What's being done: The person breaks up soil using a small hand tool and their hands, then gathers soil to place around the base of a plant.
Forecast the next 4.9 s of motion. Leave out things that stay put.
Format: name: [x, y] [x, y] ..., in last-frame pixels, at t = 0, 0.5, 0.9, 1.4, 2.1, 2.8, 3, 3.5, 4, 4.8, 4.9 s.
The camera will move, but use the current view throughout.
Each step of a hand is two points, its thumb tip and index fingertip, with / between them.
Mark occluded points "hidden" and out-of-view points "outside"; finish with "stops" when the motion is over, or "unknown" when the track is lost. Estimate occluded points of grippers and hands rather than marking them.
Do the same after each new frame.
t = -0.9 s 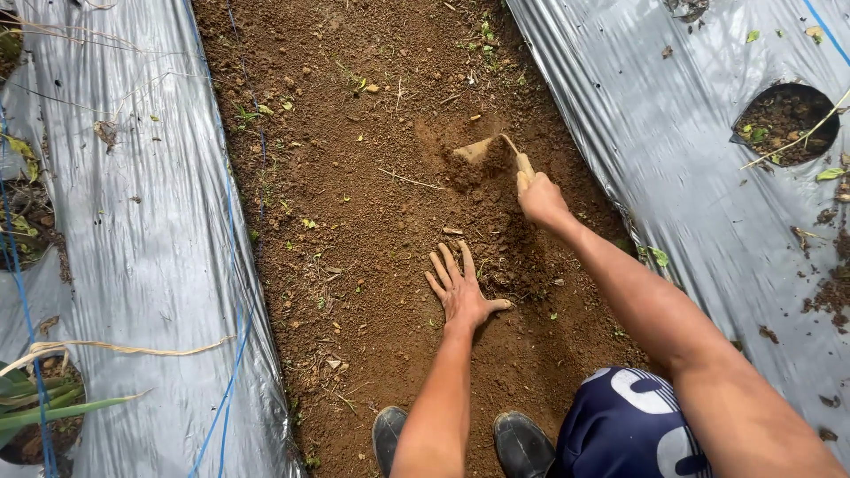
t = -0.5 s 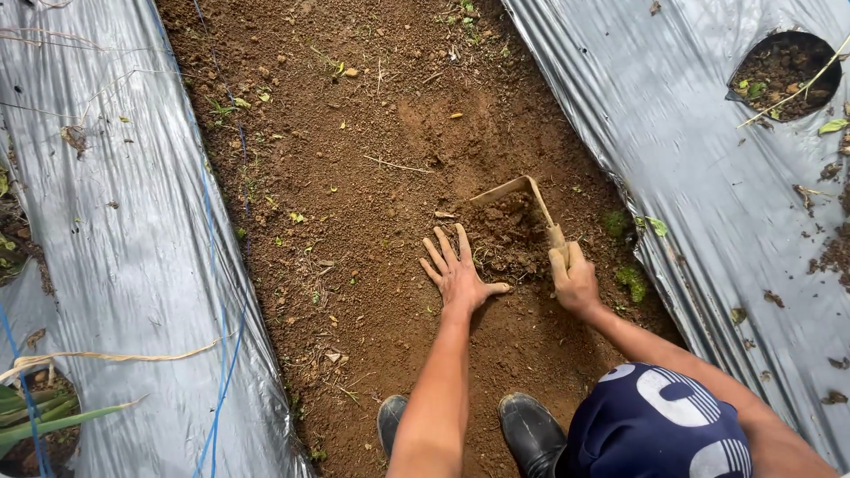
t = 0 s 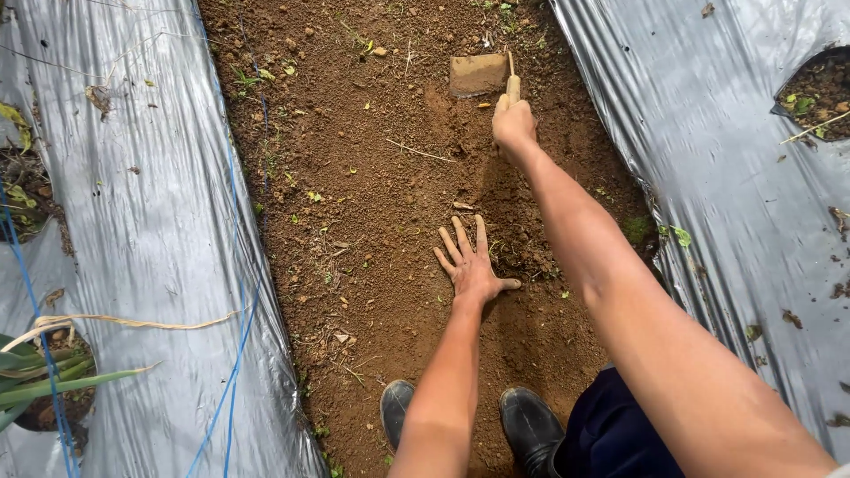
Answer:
small hand hoe with wooden handle: [499, 76] [551, 204] [539, 87] [567, 210] [544, 152] [543, 150] [496, 109] [500, 123] stops
left hand: [523, 288]/[476, 218] [526, 293]/[480, 221] [525, 293]/[483, 220] [527, 293]/[483, 220] [527, 289]/[475, 219] [537, 264]/[474, 200] [529, 269]/[491, 207] [492, 230]/[482, 208] [516, 249]/[497, 224] [508, 222]/[489, 242] [514, 224]/[485, 231]
right hand: [508, 99]/[513, 93] [566, 246]/[568, 254] [543, 114]/[557, 130] [570, 252]/[568, 264] [555, 185]/[557, 198] [585, 188]/[596, 182] [531, 129]/[535, 146] [499, 210]/[498, 191] [514, 240]/[507, 232] [529, 202]/[535, 218] [531, 205]/[525, 204]

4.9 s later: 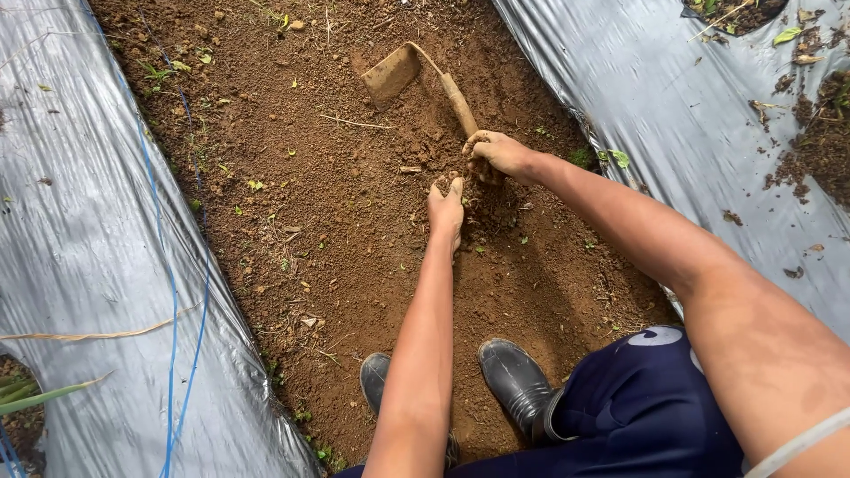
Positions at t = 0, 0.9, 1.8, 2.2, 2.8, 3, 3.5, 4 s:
small hand hoe with wooden handle: [429, 76] [429, 76] [429, 76] [429, 76] [429, 76] [433, 81] [440, 96] [472, 148]
left hand: [458, 175]/[436, 190] [421, 148]/[439, 162] [463, 183]/[457, 170] [453, 167]/[437, 163] [442, 180]/[431, 185] [457, 193]/[452, 176] [429, 199]/[424, 181] [416, 204]/[396, 182]
right hand: [474, 155]/[469, 156] [441, 133]/[454, 159] [496, 182]/[494, 168] [487, 186]/[487, 187] [461, 165]/[462, 153] [462, 138]/[475, 117] [451, 139]/[454, 138] [462, 203]/[464, 211]

